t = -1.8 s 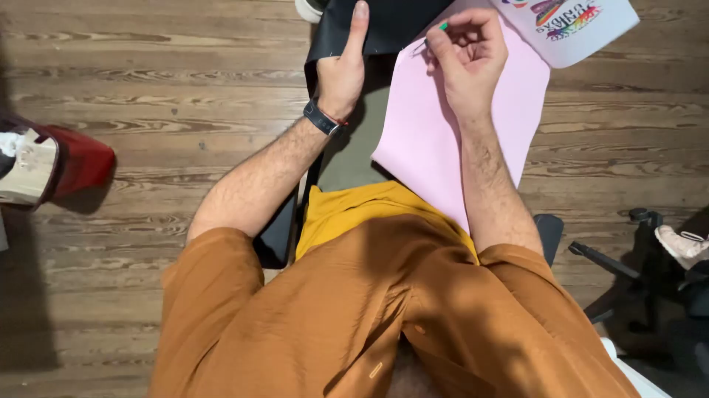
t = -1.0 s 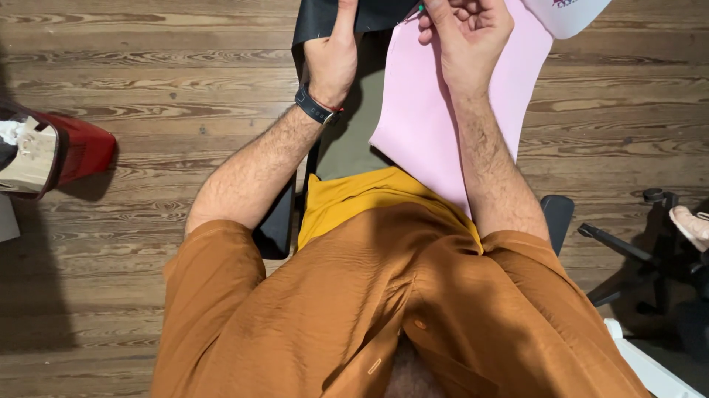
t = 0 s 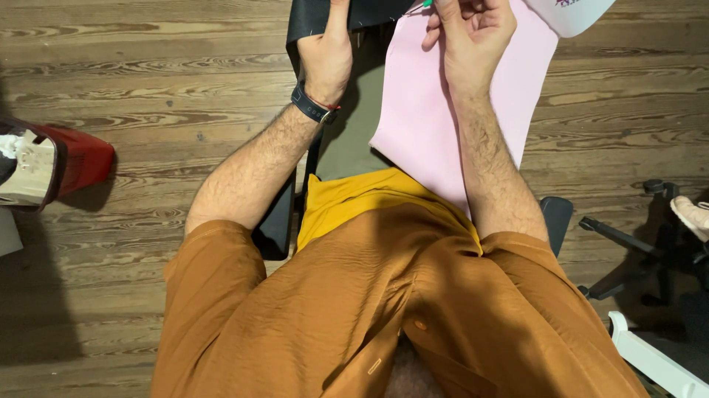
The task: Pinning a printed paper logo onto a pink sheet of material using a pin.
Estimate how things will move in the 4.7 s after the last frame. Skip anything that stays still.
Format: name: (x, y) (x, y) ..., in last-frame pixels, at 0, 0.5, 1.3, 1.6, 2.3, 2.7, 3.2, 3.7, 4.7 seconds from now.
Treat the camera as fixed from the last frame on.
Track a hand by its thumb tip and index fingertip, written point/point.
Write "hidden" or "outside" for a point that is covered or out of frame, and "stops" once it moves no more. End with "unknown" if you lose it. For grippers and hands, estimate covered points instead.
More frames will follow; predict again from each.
green-handled seam ripper: (427, 4) (404, 23) (409, 17) outside outside outside outside outside outside
sewn pink, black and white logo sheet: (410, 28) (406, 31) (406, 28) (414, 19) (414, 12) (412, 12) (411, 11) (413, 17) (405, 16)
left hand: outside outside/(338, 0) outside outside outside outside outside outside outside/(368, 14)
right hand: outside (415, 12)/(421, 5) (422, 9)/(430, 3) outside outside outside outside outside outside

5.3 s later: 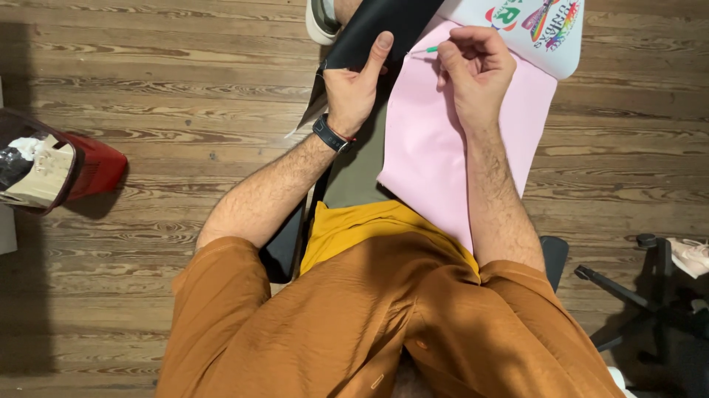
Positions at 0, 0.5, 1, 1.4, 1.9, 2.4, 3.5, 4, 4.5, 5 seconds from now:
green-handled seam ripper: (432, 50) (433, 48) (440, 45) (432, 49) (451, 39) (442, 34) (427, 50) (480, 66) (451, 46) (428, 62)
sewn pink, black and white logo sheet: (419, 64) (420, 64) (422, 61) (419, 65) (420, 63) (419, 56) (417, 60) (446, 77) (425, 77) (423, 81)
left hand: (386, 43)/(384, 59) (391, 45)/(387, 59) (386, 42)/(383, 56) (395, 53)/(385, 54) (386, 42)/(381, 31) (367, 38)/(365, 11) (358, 36)/(368, 28) (425, 64)/(429, 56) (391, 57)/(398, 64) (394, 60)/(400, 53)
right hand: (444, 47)/(454, 34) (446, 46)/(450, 38) (451, 45)/(458, 38) (449, 45)/(459, 31) (466, 37)/(469, 25) (451, 38)/(452, 29) (436, 51)/(434, 42) (472, 73)/(476, 62) (444, 55)/(459, 39) (425, 69)/(435, 58)

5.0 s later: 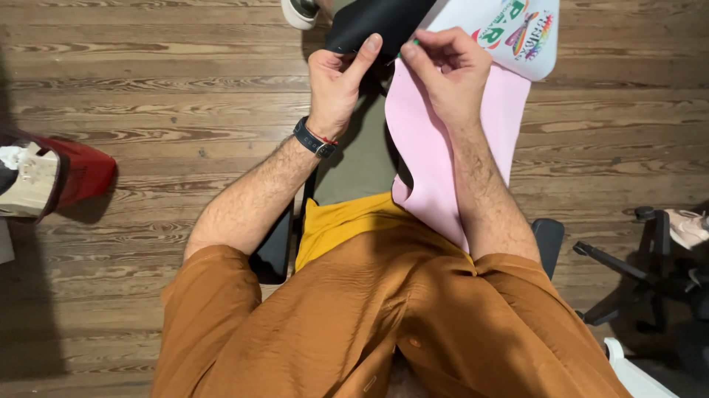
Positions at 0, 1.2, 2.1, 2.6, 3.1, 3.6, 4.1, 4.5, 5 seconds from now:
green-handled seam ripper: (411, 44) (424, 37) (425, 36) (425, 35) (413, 37) (432, 25) (428, 34) (432, 36) (418, 47)
sewn pink, black and white logo sheet: (405, 66) (412, 59) (411, 59) stops
left hand: (373, 45)/(379, 37) (368, 43)/(370, 34) (361, 34)/(364, 22) (366, 36)/(369, 25) (368, 38)/(369, 26) (387, 43)/(387, 53) (384, 48)/(388, 57) (388, 51)/(392, 53) (380, 44)/(382, 62)
right hand: (408, 52)/(419, 40) (433, 33)/(441, 15) (437, 30)/(444, 19) (438, 28)/(443, 16) (423, 32)/(427, 14) (446, 29)/(447, 15) (444, 32)/(445, 15) (447, 34)/(449, 11) (431, 42)/(435, 24)

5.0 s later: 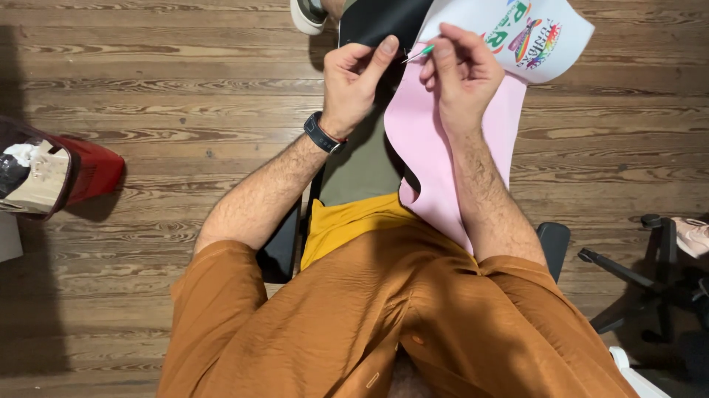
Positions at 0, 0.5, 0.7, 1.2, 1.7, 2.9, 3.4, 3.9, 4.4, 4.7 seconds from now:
green-handled seam ripper: (427, 51) (438, 40) (412, 54) (433, 44) (440, 41) (432, 41) (436, 42) (432, 35) (431, 44) (429, 43)
left hand: (390, 47)/(392, 65) (392, 47)/(394, 58) (391, 46)/(397, 53) (380, 37)/(387, 29) (389, 45)/(392, 35) (373, 30)/(382, 20) (389, 47)/(383, 36) (390, 49)/(386, 38) (383, 49)/(379, 35) (383, 49)/(379, 35)
right hand: (440, 47)/(444, 29) (454, 40)/(458, 18) (424, 51)/(428, 36) (446, 48)/(451, 32) (458, 43)/(463, 22) (445, 42)/(451, 27) (450, 45)/(454, 29) (446, 37)/(453, 10) (445, 48)/(455, 32) (445, 46)/(454, 32)

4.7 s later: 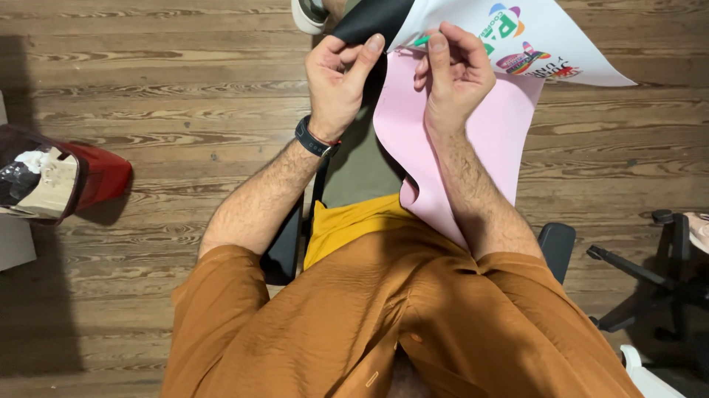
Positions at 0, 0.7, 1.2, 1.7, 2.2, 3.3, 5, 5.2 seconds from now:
green-handled seam ripper: (421, 41) (421, 43) (398, 55) (413, 45) (418, 52) (445, 98) (411, 86) (418, 78)
sewn pink, black and white logo sheet: (402, 60) (403, 61) (394, 63) (397, 60) (396, 61) (429, 71) hidden hidden
left hand: (374, 48)/(370, 35) (375, 48)/(372, 37) (367, 40)/(366, 29) (367, 40)/(367, 26) (369, 36)/(367, 21) (400, 54)/(378, 82) unknown
right hand: (437, 43)/(446, 29) (437, 46)/(445, 31) (411, 55)/(417, 40) (429, 49)/(434, 37) (433, 57)/(441, 51) (455, 81)/(461, 75) (412, 90)/(415, 76) (421, 82)/(428, 66)

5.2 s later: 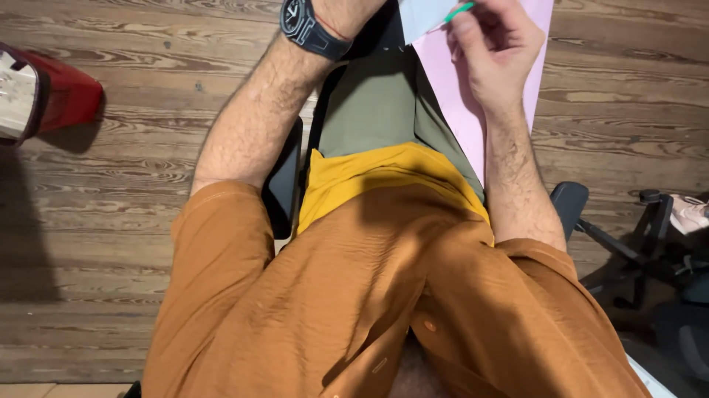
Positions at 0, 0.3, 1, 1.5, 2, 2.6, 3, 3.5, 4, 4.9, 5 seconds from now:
green-handled seam ripper: (454, 14) outside (455, 19) (455, 25) (444, 29) (449, 20) (463, 15) (432, 33) (457, 19) (454, 21) (427, 33)
right hand: (456, 21)/outside (494, 0)/outside (460, 25)/(481, 9) (459, 31)/(482, 12) (447, 38)/(466, 21) (454, 26)/(466, 9) (467, 18)/outside (442, 38)/(452, 21) (462, 22)/(477, 5) (456, 28)/(468, 14) (444, 37)/(449, 28)

